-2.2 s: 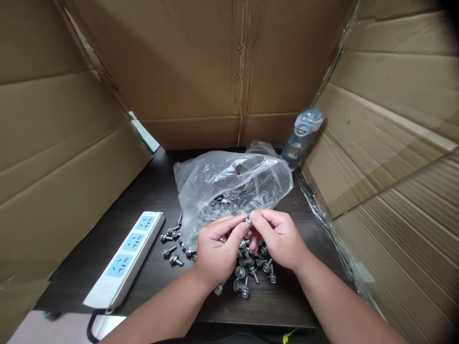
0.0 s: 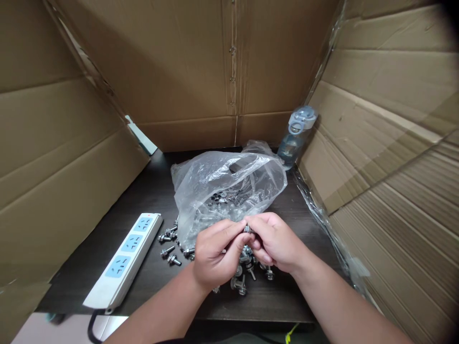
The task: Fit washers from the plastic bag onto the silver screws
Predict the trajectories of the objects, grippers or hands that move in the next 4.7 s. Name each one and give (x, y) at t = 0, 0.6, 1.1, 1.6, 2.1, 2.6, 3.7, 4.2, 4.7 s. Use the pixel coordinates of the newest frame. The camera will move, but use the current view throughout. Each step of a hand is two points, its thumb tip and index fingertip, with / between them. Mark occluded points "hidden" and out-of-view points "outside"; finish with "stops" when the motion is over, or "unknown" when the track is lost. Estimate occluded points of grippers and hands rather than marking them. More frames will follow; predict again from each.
silver screw: hidden (215, 218) (220, 214) (242, 220) (239, 215) (216, 210) (207, 215) (211, 215) (220, 218)
few silver screws: hidden (210, 228) (213, 224) (228, 233) hidden hidden hidden hidden hidden
left hand: (244, 238)/(256, 224) (209, 196)/(227, 202) (204, 198)/(226, 195) (222, 202)/(243, 203) (240, 217)/(235, 227) (214, 207)/(216, 214) (202, 213)/(210, 220) (206, 215)/(215, 221) (216, 218)/(225, 225)
right hand: (242, 216)/(252, 241) (239, 238)/(249, 250) (240, 227)/(234, 224) (246, 222)/(234, 216) (241, 216)/(235, 217) (219, 201)/(213, 206) unknown

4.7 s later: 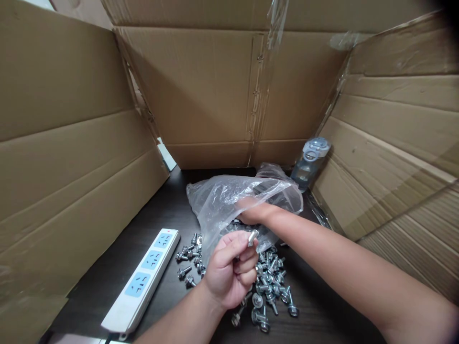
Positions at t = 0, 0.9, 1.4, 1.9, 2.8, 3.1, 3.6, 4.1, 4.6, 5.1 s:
silver screw: (252, 238) (253, 232) (254, 227) (254, 228) (247, 226) (248, 228) (247, 228) (247, 228) (249, 229) (251, 229)
thin silver washer: hidden hidden (258, 224) (255, 226) (246, 228) (248, 230) (246, 230) (247, 230) (248, 231) hidden
left hand: (249, 238)/(256, 245) (250, 232)/(256, 238) (254, 227)/(253, 235) (255, 227)/(254, 235) (246, 232)/(245, 237) (247, 233)/(245, 239) (247, 233)/(245, 238) (247, 232)/(245, 239) (246, 232)/(245, 241) (247, 230)/(248, 241)
right hand: (240, 214)/(239, 217) (240, 207)/(239, 211) (258, 224)/(259, 224) (260, 230)/(255, 224) unknown

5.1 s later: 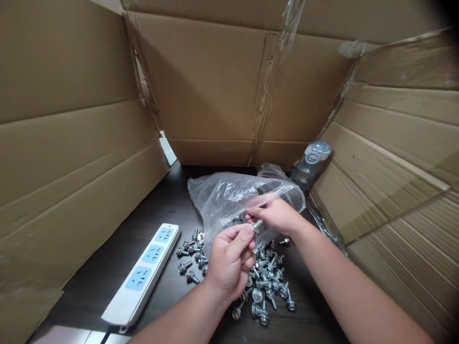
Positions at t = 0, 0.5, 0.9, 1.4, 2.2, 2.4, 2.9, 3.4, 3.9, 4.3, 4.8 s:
silver screw: (257, 226) (271, 235) (271, 238) (270, 239) (272, 238) (273, 238) (273, 241) (271, 236) stops
left hand: (254, 226)/(253, 237) (269, 237)/(267, 244) (268, 236)/(266, 243) (267, 246)/(273, 241) (271, 242)/(271, 239) (270, 243)/(270, 238) (272, 245)/(275, 239) (268, 239)/(268, 234) stops

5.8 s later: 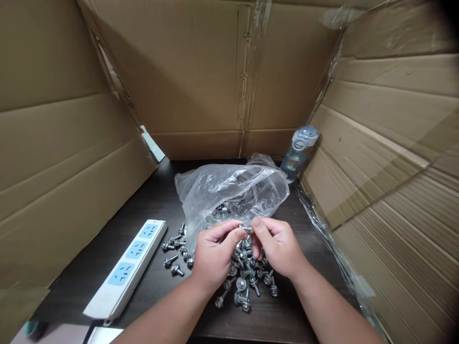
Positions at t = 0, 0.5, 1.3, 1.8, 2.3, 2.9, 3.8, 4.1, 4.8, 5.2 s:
left hand: (242, 231)/(245, 225) (248, 234)/(251, 233) (242, 231)/(245, 226) (241, 230)/(245, 225) (247, 231)/(250, 228) (246, 230)/(247, 227) stops
right hand: (253, 222)/(250, 239) (252, 223)/(254, 244) (248, 237)/(247, 228) (252, 232)/(247, 225) (254, 223)/(251, 239) (251, 226)/(250, 238) (250, 228)/(249, 239) (252, 232)/(249, 226) (251, 227)/(251, 240) (250, 233)/(248, 229)

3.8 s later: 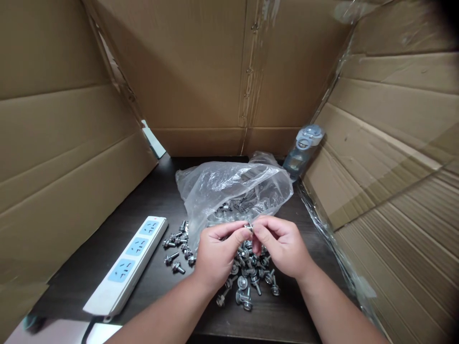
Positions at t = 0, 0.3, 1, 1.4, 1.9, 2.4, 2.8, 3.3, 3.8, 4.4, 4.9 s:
right hand: (253, 227)/(253, 238) (256, 231)/(252, 225) (255, 226)/(255, 239) (255, 232)/(252, 228) (254, 232)/(251, 224) (254, 235)/(251, 226) (257, 226)/(253, 228) (256, 224)/(254, 237) (254, 223)/(254, 238) (256, 223)/(254, 234) (256, 225)/(256, 241)

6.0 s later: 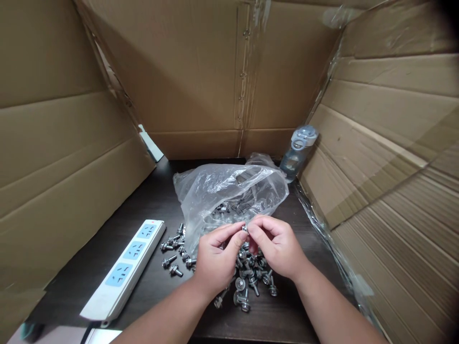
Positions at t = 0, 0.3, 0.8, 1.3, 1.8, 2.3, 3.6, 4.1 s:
silver screw: (245, 228) (248, 227) (249, 227) (246, 227) (247, 229) (246, 230) (248, 230) (241, 242)
left hand: (246, 232)/(248, 224) (245, 231)/(246, 223) (246, 231)/(250, 223) (243, 232)/(246, 223) (246, 234)/(251, 225) (245, 236)/(253, 225) (246, 237)/(253, 226) (211, 207)/(228, 208)
right hand: (247, 227)/(248, 239) (250, 232)/(248, 228) (250, 230)/(246, 224) (250, 231)/(248, 228) (250, 224)/(250, 238) (249, 229)/(249, 242) (252, 231)/(249, 228) (245, 245)/(246, 252)

